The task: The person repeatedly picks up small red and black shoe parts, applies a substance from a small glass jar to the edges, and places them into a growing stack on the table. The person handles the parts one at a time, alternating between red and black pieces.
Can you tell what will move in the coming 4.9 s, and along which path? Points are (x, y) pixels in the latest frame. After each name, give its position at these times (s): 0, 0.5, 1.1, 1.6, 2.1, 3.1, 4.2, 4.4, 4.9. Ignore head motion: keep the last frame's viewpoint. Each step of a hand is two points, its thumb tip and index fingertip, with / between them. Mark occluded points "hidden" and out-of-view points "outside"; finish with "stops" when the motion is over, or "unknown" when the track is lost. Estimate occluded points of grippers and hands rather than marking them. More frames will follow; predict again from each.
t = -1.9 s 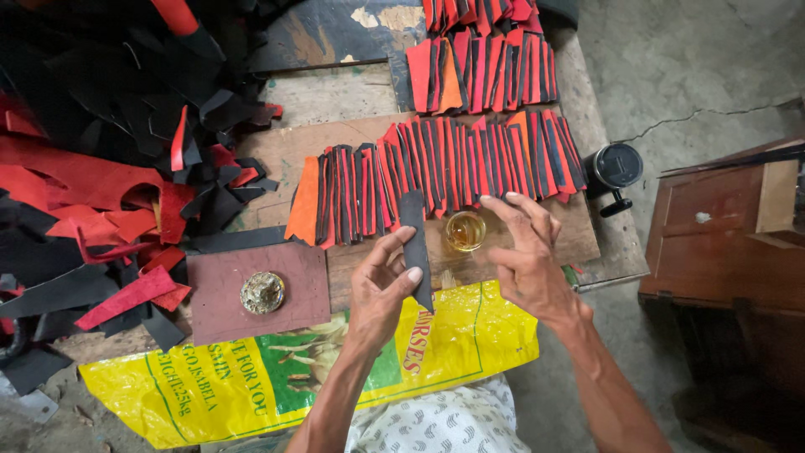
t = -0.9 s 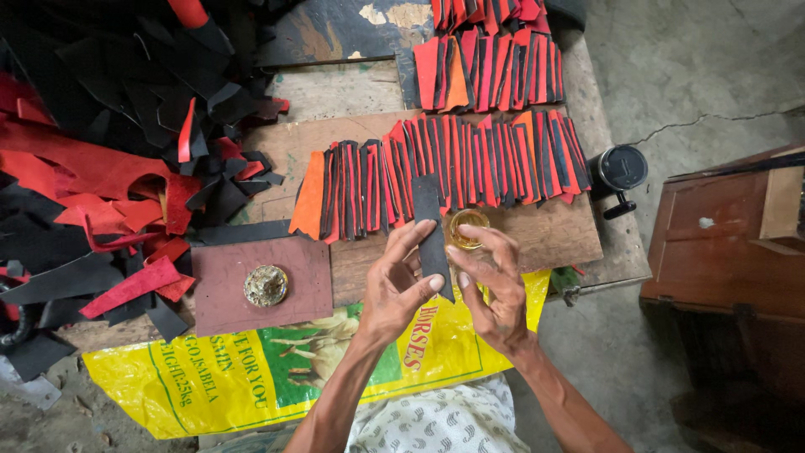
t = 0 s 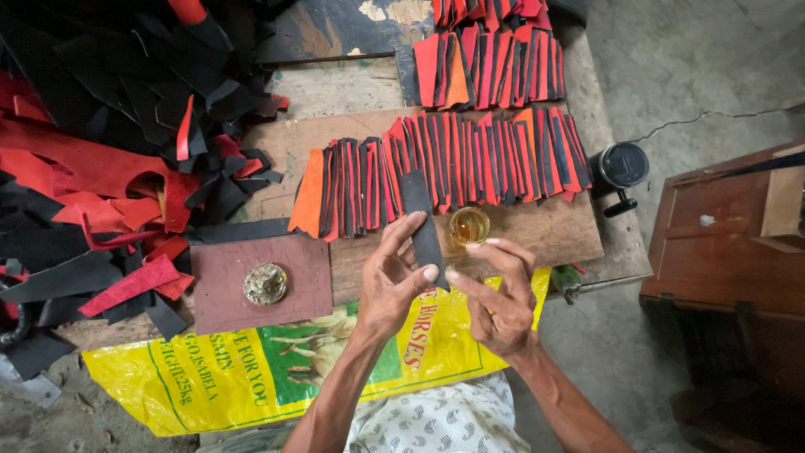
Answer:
black leather strip: (423, 229) (419, 224) (430, 26) (447, 64) (433, 63) stops
red leather strip: hidden hidden outside outside outside outside outside outside (359, 178)
left hand: (435, 271)/(421, 216) (430, 267)/(413, 215) (420, 57)/(418, 25) (432, 91)/(436, 69) (438, 67)/(436, 60) (451, 30)/(447, 33) outside outside (348, 166)/(315, 126)
right hand: (476, 284)/(452, 276) (480, 290)/(451, 290) (536, 203)/(528, 184) (524, 179)/(524, 154) (530, 193)/(539, 146) (526, 198)/(536, 163) (527, 200)/(536, 167) (538, 210)/(542, 179) (509, 250)/(482, 218)

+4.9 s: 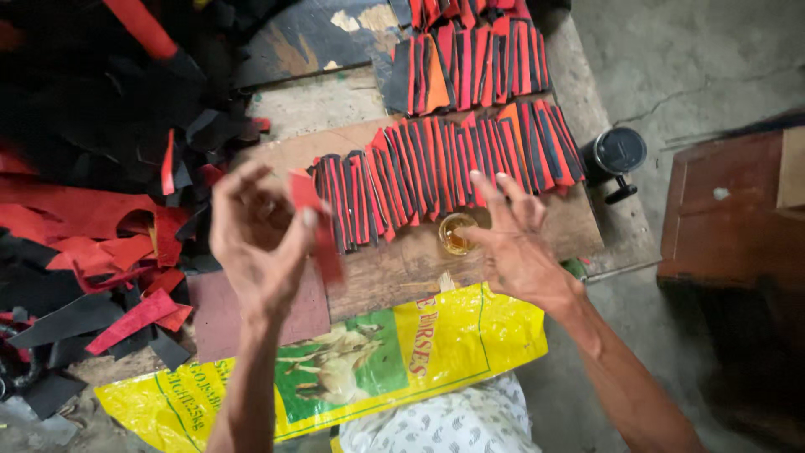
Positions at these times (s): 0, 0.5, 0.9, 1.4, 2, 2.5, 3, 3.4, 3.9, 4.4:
red leather strip: (317, 226) (349, 304) (377, 306) (395, 327) (421, 338) (420, 336) (415, 332) (417, 328) (413, 316) (406, 308)
left hand: (308, 212)/(271, 178) (349, 305)/(343, 272) (378, 313)/(370, 272) (397, 334)/(389, 274) (426, 348)/(423, 281) (424, 347)/(421, 277) (418, 340)/(413, 271) (419, 339)/(414, 269) (415, 327)/(401, 257) (410, 323)/(392, 253)
right hand: (491, 268)/(460, 239) (485, 264)/(463, 249) (495, 275)/(469, 257) (472, 292)/(459, 284) (442, 298)/(435, 267) (440, 311)/(435, 279) (442, 328)/(433, 305) (438, 324)/(433, 298) (441, 346)/(433, 323) (437, 340)/(428, 294)

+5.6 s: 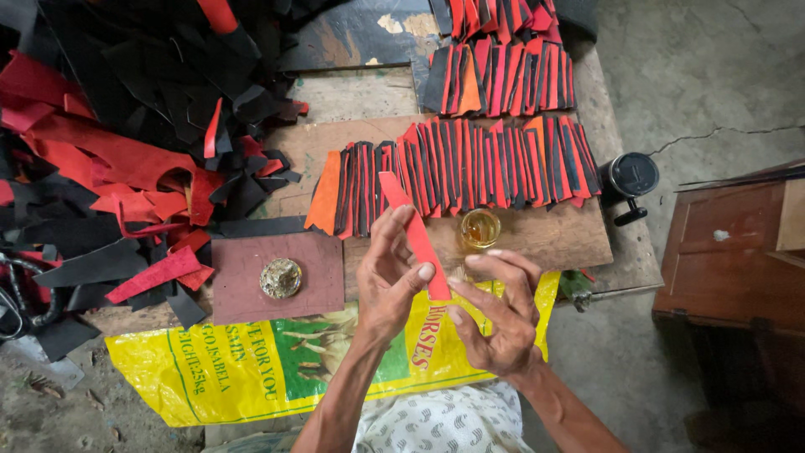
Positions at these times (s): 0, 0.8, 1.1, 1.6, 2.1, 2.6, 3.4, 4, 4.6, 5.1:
red leather strip: (416, 235) (410, 232) (423, 235) (420, 259) (438, 272) (394, 133) (444, 57) (438, 65) stops
left hand: (434, 271)/(409, 212) (431, 274)/(399, 209) (438, 278)/(410, 210) (398, 284)/(424, 224) (412, 291)/(444, 236) (380, 173)/(387, 137) (438, 88)/(445, 68) (440, 63)/(445, 52) (462, 23)/(446, 23) (457, 15)/(451, 23)
right hand: (450, 303)/(454, 275) (457, 316)/(458, 295) (455, 311)/(450, 270) (483, 286)/(481, 253) (499, 236)/(506, 192) (513, 144)/(528, 93) (491, 92)/(498, 48) (479, 17)/outside (482, 25)/outside (485, 22)/outside

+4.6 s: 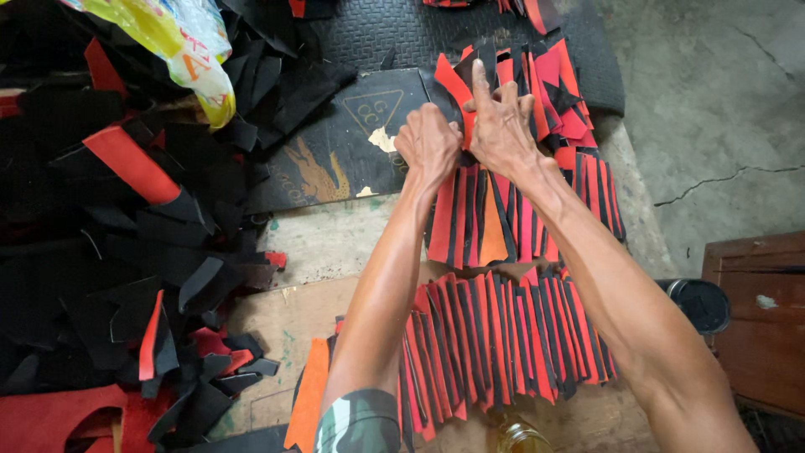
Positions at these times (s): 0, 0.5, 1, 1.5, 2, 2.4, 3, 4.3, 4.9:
black leather strip: hidden (443, 98) (427, 137) (414, 400) outside outside outside outside outside
left hand: (454, 121)/(434, 120) (448, 118)/(441, 123) (423, 164)/(430, 129) (408, 431)/(404, 360) outside outside outside outside outside
right hand: (480, 124)/(481, 64) (485, 122)/(477, 66) (526, 177)/(517, 135) outside outside outside outside outside outside

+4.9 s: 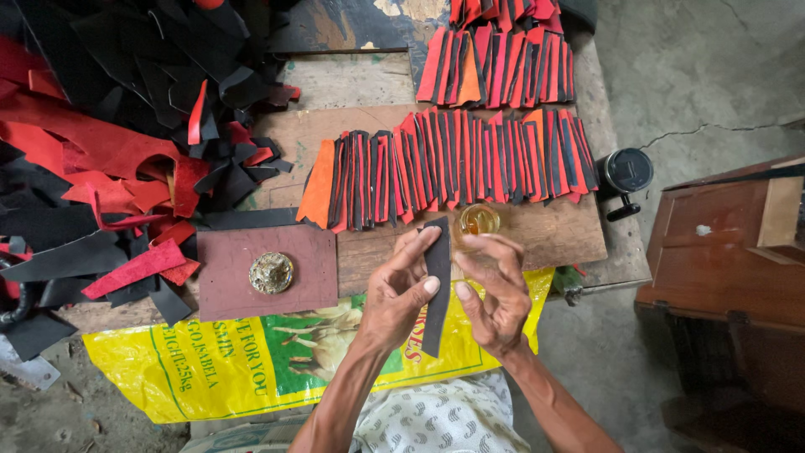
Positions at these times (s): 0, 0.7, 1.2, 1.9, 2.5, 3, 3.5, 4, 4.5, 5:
black leather strip: (436, 284) (427, 273) (427, 263) (431, 266) (411, 289) (408, 283) (401, 276) (403, 271) (413, 278) (402, 268)
left hand: (437, 287)/(435, 236) (431, 272)/(421, 225) (422, 283)/(415, 238) (432, 293)/(422, 229) (431, 298)/(419, 229) (429, 292)/(411, 224) (425, 286)/(402, 216) (423, 283)/(400, 216) (428, 294)/(412, 222) (418, 281)/(395, 212)
right hand: (458, 285)/(457, 257) (488, 274)/(478, 261) (500, 253)/(481, 232) (484, 278)/(475, 265) (447, 301)/(444, 275) (445, 311)/(445, 289) (439, 314)/(440, 288) (435, 311)/(441, 288) (430, 318)/(440, 263) (443, 320)/(442, 298)

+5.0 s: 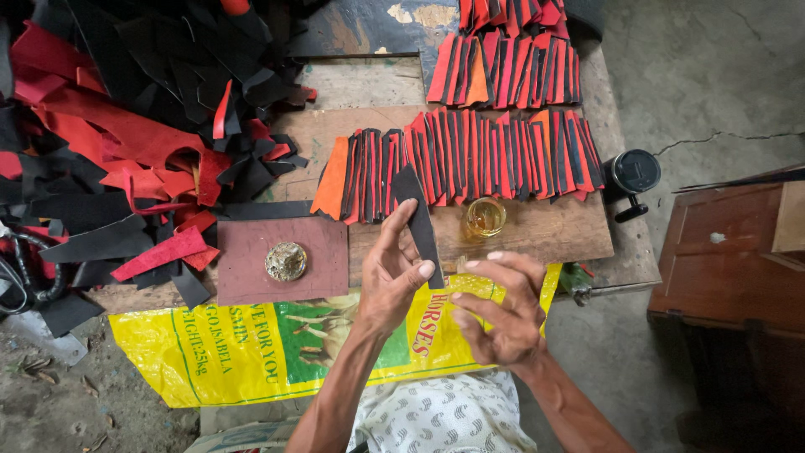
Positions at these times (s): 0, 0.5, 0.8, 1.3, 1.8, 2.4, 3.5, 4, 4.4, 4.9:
black leather strip: (420, 226) (432, 240) (465, 252) (463, 50) (470, 52) (456, 59) stops
tapered red leather strip: hidden outside outside outside outside outside (444, 116) (409, 221) (412, 247) (432, 258)
left hand: (432, 266)/(411, 203) (422, 264)/(422, 220) (433, 283)/(445, 233) (436, 85)/(440, 51) (454, 83)/(459, 60) (468, 38)/(465, 39) (437, 87)/(437, 66) (409, 230)/(408, 206) (417, 249)/(412, 208) (436, 269)/(433, 213)
right hand: (455, 303)/(455, 283) (472, 288)/(466, 258) (480, 242)/(479, 200) (534, 176)/(546, 139) (530, 161)/(543, 129) (547, 85)/(563, 47) (532, 220)/(527, 195) (510, 243)/(499, 223) (524, 231)/(512, 211) (526, 240)/(511, 230)

